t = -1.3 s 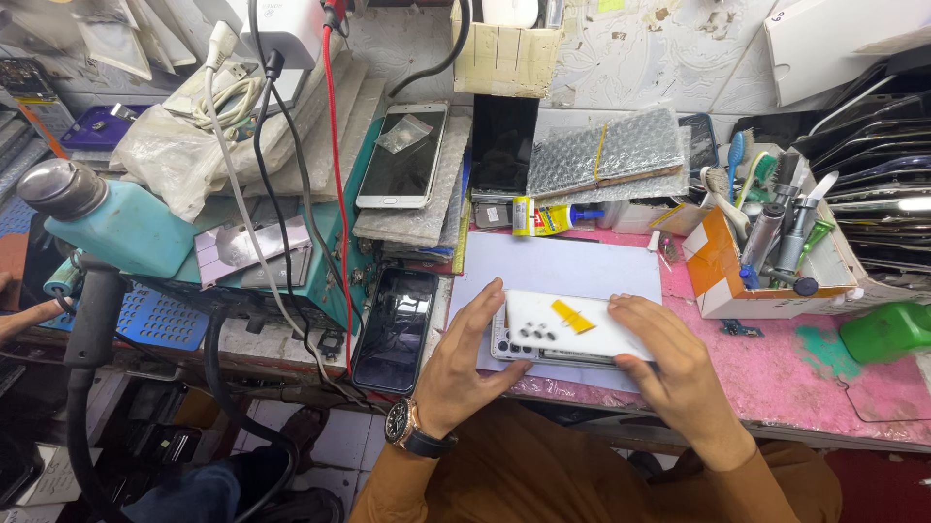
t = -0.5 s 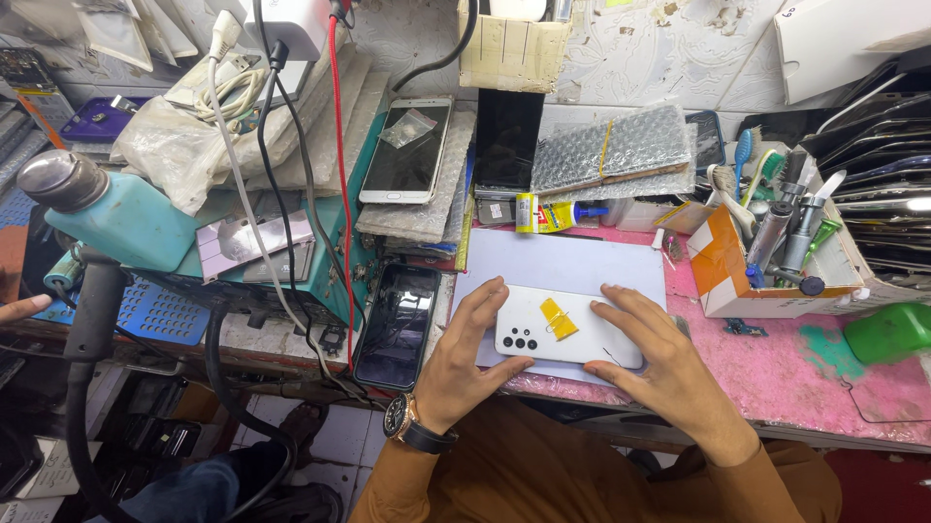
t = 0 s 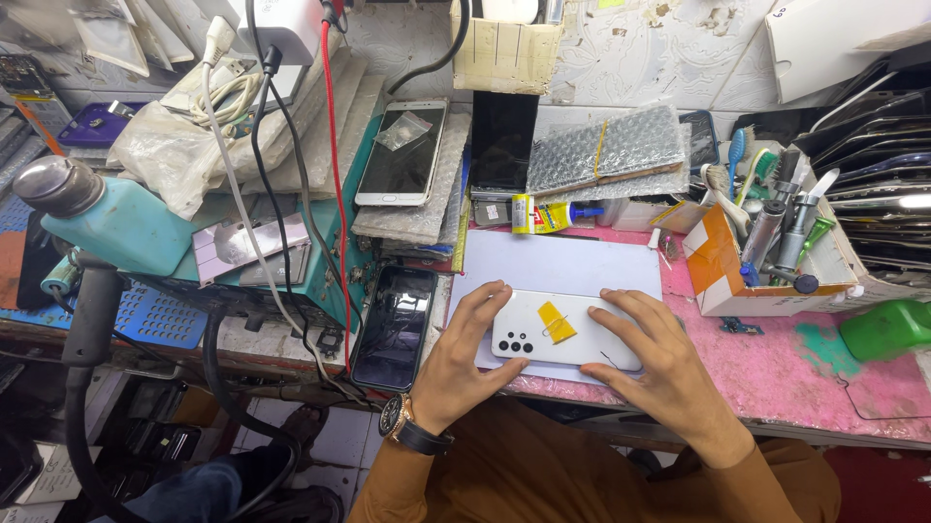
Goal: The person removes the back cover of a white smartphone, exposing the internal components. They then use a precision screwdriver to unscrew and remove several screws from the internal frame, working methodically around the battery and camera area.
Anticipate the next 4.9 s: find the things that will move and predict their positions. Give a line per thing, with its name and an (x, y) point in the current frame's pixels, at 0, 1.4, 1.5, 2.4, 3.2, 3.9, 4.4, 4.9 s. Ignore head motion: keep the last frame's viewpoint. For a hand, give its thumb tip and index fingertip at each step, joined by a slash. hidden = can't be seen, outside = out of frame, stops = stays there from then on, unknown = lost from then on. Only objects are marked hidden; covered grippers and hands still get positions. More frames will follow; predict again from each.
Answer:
thin metal pry tool: hidden (680, 333) (682, 333) (648, 348) (650, 368) (622, 380) (581, 372) (543, 367)
left hand: (528, 365)/(510, 287) (542, 362)/(519, 310) (542, 362)/(519, 310) (542, 360)/(519, 309) (544, 360)/(521, 309) (542, 360)/(519, 309) (536, 356)/(524, 312) (522, 327)/(522, 302)
right hand: (586, 371)/(595, 310) (693, 350)/(693, 312) (702, 340)/(702, 320) (651, 355)/(655, 343) (654, 362)/(651, 361) (634, 365)/(641, 359) (589, 369)/(604, 341) (547, 360)/(563, 337)

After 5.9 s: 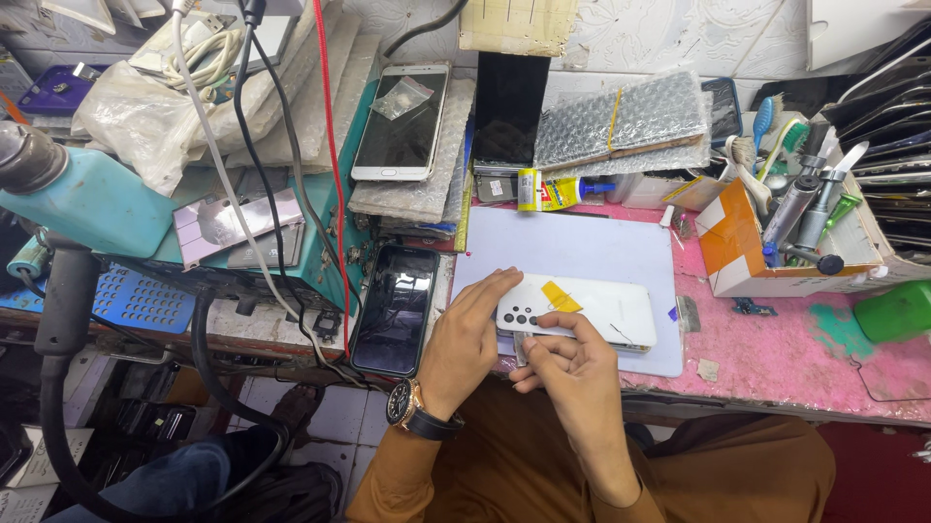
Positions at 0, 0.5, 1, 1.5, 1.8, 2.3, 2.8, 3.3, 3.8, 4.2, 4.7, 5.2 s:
white phone back cover: (577, 309) (575, 301) (585, 256) (575, 247) stops
thin metal pry tool: (521, 347) (527, 348) (701, 325) (677, 312) (696, 327) (694, 326) (692, 324) (690, 323) (690, 323) (690, 323) (690, 323) hidden
gray precision screwdriver: hidden hidden hidden hidden hidden hidden hidden hidden (817, 175) (823, 164) (707, 344) (711, 326)
left hand: (483, 317)/(516, 273) (493, 299)/(511, 275) (503, 264)/(507, 245) (502, 256)/(502, 248) (510, 262)/(502, 238) (490, 286)/(502, 259) (487, 290)/(504, 262) (485, 295)/(503, 270) (489, 292)/(504, 270) stops
right hand: (530, 340)/(536, 321) (537, 349)/(544, 312) (710, 325)/(723, 308) (684, 326)/(692, 309) (701, 327)/(711, 314) (633, 350)/(674, 297) (622, 358)/(662, 304) (736, 315)/(748, 294) (805, 177)/(824, 157) (825, 160)/(839, 146) (735, 332)/(764, 325) (686, 337)/(762, 308)

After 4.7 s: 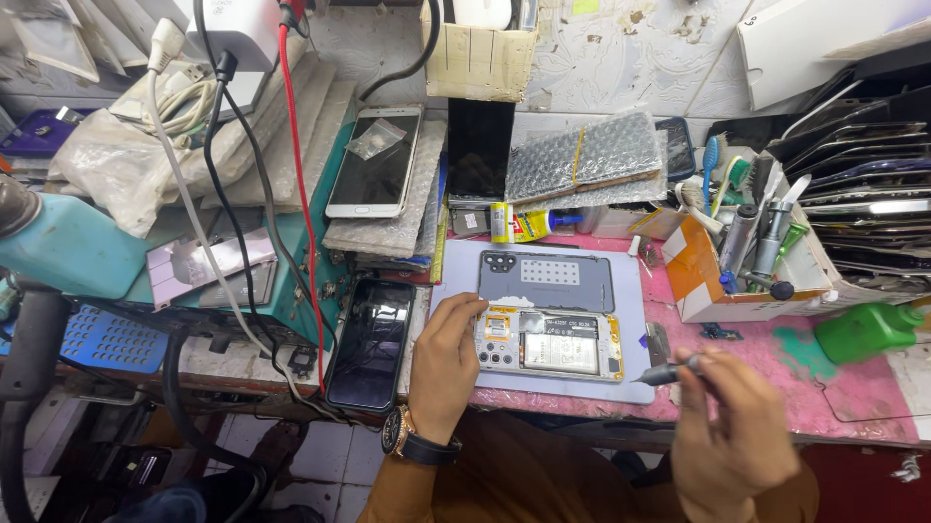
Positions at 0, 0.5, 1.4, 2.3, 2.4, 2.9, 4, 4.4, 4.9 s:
gray precision screwdriver: (669, 373) (675, 355) (639, 360) (626, 361) (616, 362) (633, 364) (634, 351) stops
right hand: (695, 361)/(720, 354) (653, 365)/(720, 336) (609, 373)/(668, 354) (602, 368)/(642, 346) (612, 370)/(635, 348) (634, 365)/(662, 342) (641, 358)/(660, 327) (645, 363)/(663, 330) (634, 361)/(667, 333)

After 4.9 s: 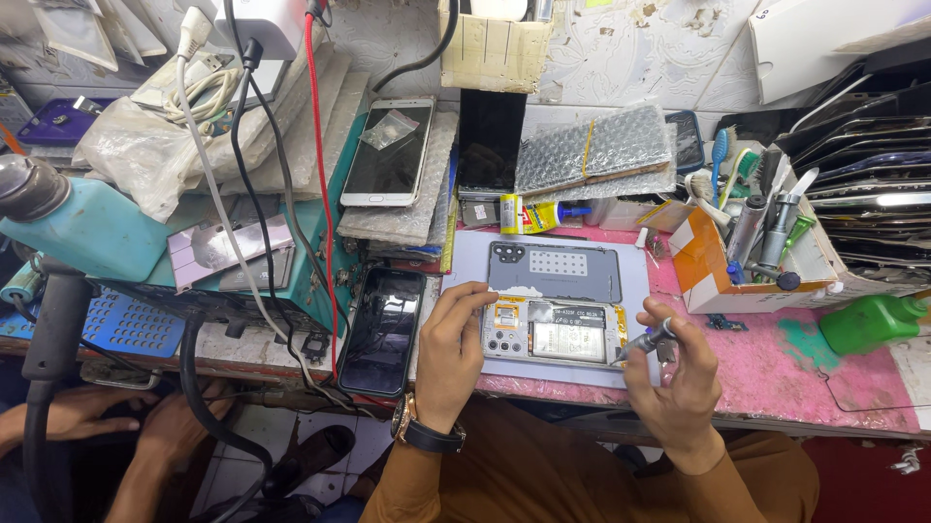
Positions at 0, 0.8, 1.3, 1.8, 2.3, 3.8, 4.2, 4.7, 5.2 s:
gray precision screwdriver: (649, 338) (645, 343) (644, 343) (637, 346) (644, 339) (652, 346) (672, 334) (662, 334) (671, 338)
left hand: (471, 314)/(493, 294) (474, 312)/(492, 294) (472, 311)/(493, 294) (475, 310)/(494, 293) (473, 311)/(491, 294) (597, 376)/(602, 360) (604, 381)/(607, 363) stops
right hand: (642, 350)/(676, 321) (664, 354)/(677, 320) (659, 354)/(677, 323) (637, 351)/(665, 322) (655, 347)/(671, 307) (664, 353)/(687, 314) (665, 336)/(712, 299) (651, 337)/(695, 303) (661, 341)/(713, 310)

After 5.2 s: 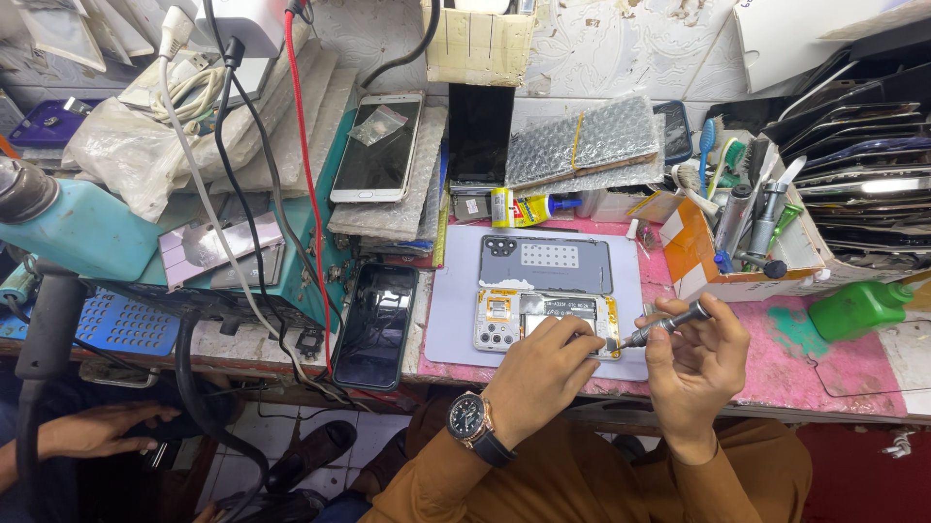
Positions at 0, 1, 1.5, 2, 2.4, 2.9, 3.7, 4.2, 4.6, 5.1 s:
gray precision screwdriver: (663, 325) (685, 322) (684, 324) (663, 336) (656, 334) (646, 341) (651, 339) (650, 337) (654, 338) (658, 334)
left hand: (599, 368)/(601, 347) (569, 268)/(556, 262) (546, 305)/(555, 292) (597, 381)/(609, 352) stops
right hand: (654, 328)/(704, 296) (679, 321)/(735, 302) (676, 324)/(730, 303) (657, 339)/(702, 311) (638, 340)/(684, 314) (651, 346)/(671, 318) (639, 341)/(680, 314) (653, 340)/(682, 309) (663, 345)/(691, 308) (650, 339)/(690, 310)

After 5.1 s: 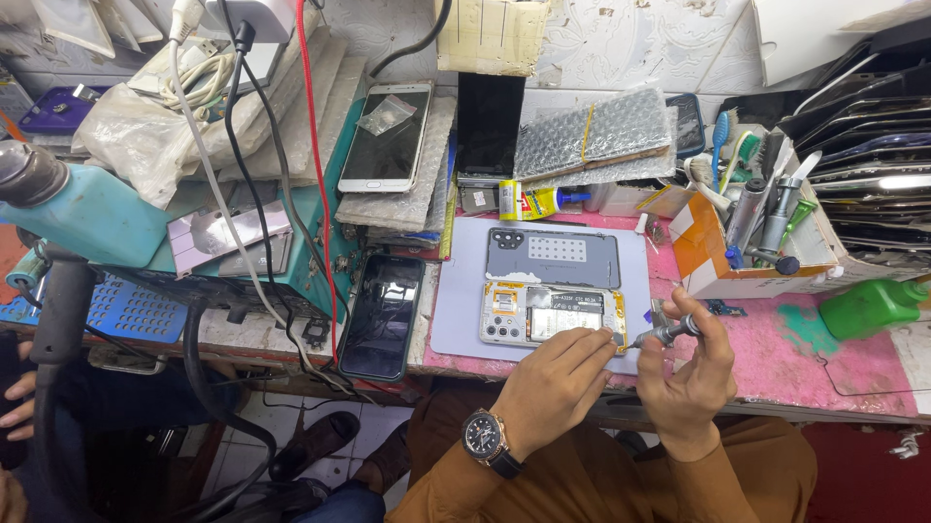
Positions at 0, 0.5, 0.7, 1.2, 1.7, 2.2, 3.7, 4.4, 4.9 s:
gray precision screwdriver: (668, 331) (662, 332) (663, 336) (669, 335) (692, 322) (682, 318) (651, 294) (648, 300) (657, 297)
left hand: (605, 377)/(611, 346) (607, 377)/(610, 344) (607, 378)/(610, 345) (607, 376)/(610, 343) (612, 361)/(610, 339) (583, 305)/(590, 296) (653, 303)/(668, 270) (604, 273)/(617, 267) (648, 316)/(652, 285)
right hand: (659, 335)/(701, 306) (664, 338)/(697, 303) (668, 339)/(701, 309) (685, 339)/(713, 306) (690, 319)/(743, 304) (673, 320)/(725, 300) (665, 317)/(672, 268) (663, 325)/(672, 265) (668, 325)/(677, 267)

